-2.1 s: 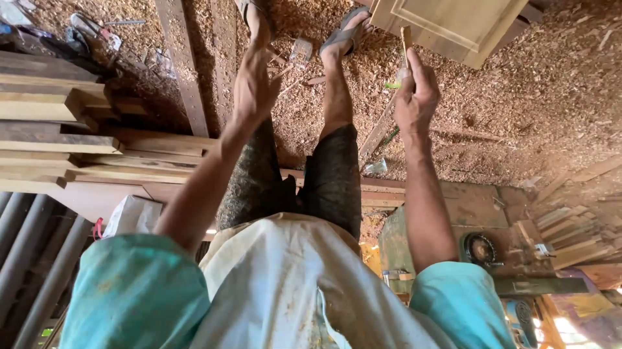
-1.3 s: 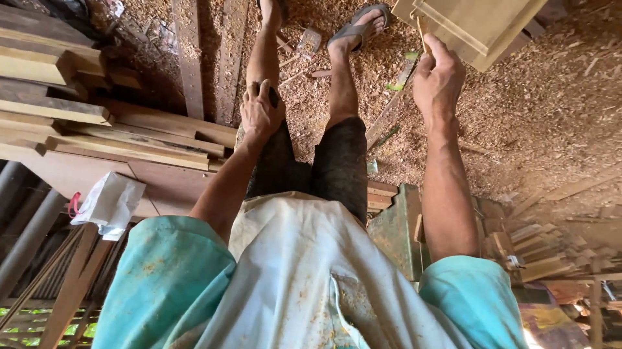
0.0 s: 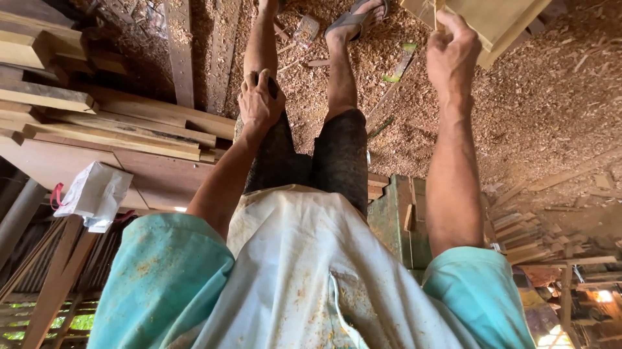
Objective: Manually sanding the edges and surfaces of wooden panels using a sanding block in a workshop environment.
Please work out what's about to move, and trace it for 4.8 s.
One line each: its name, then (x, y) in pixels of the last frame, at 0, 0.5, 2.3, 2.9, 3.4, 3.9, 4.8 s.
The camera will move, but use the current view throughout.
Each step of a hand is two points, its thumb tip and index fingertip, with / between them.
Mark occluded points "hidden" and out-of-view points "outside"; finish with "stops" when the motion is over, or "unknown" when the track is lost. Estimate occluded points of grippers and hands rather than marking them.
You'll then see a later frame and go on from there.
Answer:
thin wooden putty stick: (437, 15) (428, 12) (405, 133) (399, 133) (395, 134) (482, 101) hidden
light wooden cabinet door panel: (484, 17) (484, 17) hidden (499, 31) (501, 22) (529, 35) outside
right hand: (439, 36)/(439, 13) (427, 39)/(430, 18) (401, 143)/(409, 131) (395, 144)/(401, 133) (391, 144)/(396, 134) (469, 116)/(488, 104) outside

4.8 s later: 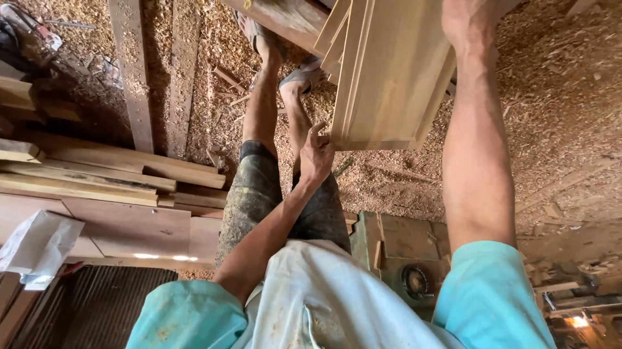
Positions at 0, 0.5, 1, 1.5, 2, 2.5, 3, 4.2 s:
thin wooden putty stick: hidden hidden hidden outside outside outside outside (443, 98)
light wooden cabinet door panel: (397, 63) (399, 64) (398, 58) (394, 55) (402, 52) (394, 54) (405, 58) (396, 77)

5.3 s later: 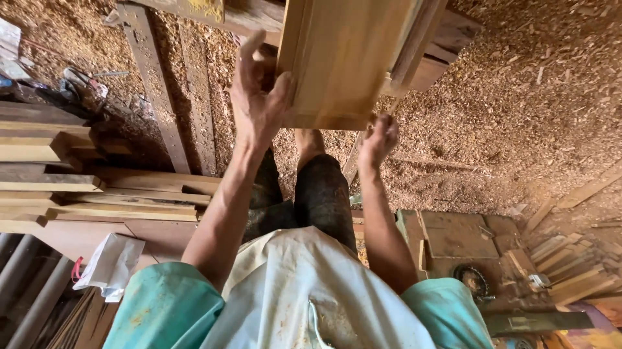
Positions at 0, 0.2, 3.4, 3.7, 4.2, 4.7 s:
thin wooden putty stick: (375, 117) (363, 94) outside outside outside outside
light wooden cabinet door panel: (345, 50) (349, 45) outside stops
left hand: (280, 71)/(265, 37) (318, 61)/(309, 9) outside (206, 101)/(187, 94) (202, 95)/(186, 89) (199, 90)/(184, 85)
right hand: (384, 114)/(377, 112) (355, 106)/(367, 85) outside outside outside outside

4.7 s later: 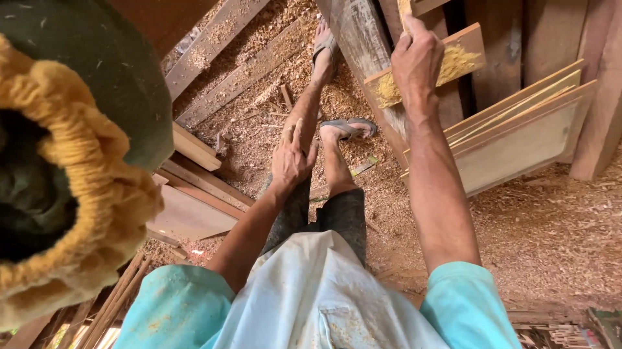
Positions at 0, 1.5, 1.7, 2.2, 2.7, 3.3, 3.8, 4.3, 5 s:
thin wooden putty stick: (405, 14) outside outside (413, 13) outside outside outside outside outside
left hand: (317, 141)/(297, 118) (310, 141)/(292, 116) (310, 139)/(291, 115) (313, 138)/(293, 113) (315, 138)/(297, 113) (316, 138)/(300, 111) (312, 136)/(293, 112) (307, 137)/(289, 113) (306, 132)/(288, 108)
right hand: (408, 34)/(407, 16) (462, 12)/outside (465, 4)/outside (408, 36)/(412, 12) (428, 15)/outside (454, 0)/(443, 5) (450, 1)/outside outside outside

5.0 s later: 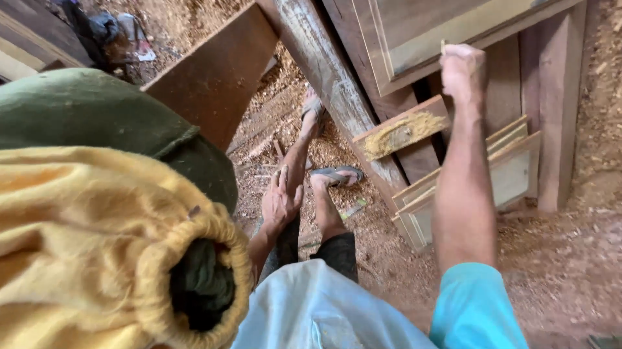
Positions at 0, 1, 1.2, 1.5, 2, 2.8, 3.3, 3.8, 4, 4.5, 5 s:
thin wooden putty stick: (443, 49) (399, 75) (393, 79) (365, 129) (427, 265) (425, 240) (426, 247) (418, 246) (424, 243) (419, 235) (418, 228)
left hand: (301, 185)/(283, 165) (307, 187)/(287, 168) (307, 188)/(287, 169) (306, 193)/(290, 171) (310, 202)/(297, 181) (311, 225)/(299, 204) stops
right hand: (445, 64)/(432, 57) (400, 88)/(401, 68) (393, 96)/(390, 78) (365, 143)/(366, 127) (422, 272)/(427, 262) (422, 250)/(423, 240) (425, 256)/(426, 246) (415, 257)/(419, 247) (421, 252)/(424, 242) (419, 248)/(419, 237) (417, 240)/(420, 229)

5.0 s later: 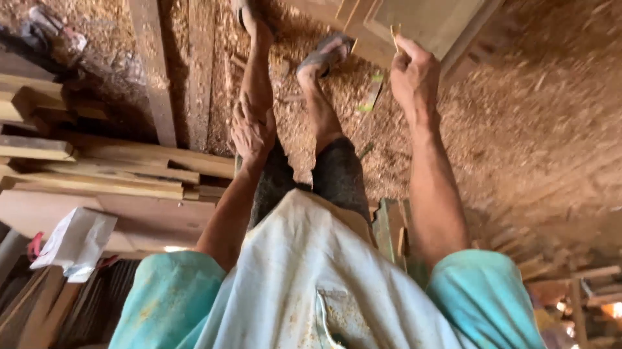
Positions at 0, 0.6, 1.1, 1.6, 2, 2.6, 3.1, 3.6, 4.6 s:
thin wooden putty stick: (395, 39) outside outside outside (484, 28) (489, 4) (480, 15) outside (486, 29)
grayish wooden cabinet door panel: (430, 21) (430, 21) (430, 21) (430, 21) (430, 21) (449, 6) (443, 9) (436, 19) (440, 25)
left hand: (272, 115)/(244, 96) (259, 109)/(233, 95) (259, 94)/(230, 77) (277, 93)/(249, 81) (356, 26)/outside (367, 34)/outside (383, 30)/outside (369, 36)/outside (371, 32)/outside
right hand: (401, 58)/(398, 38) outside outside unknown

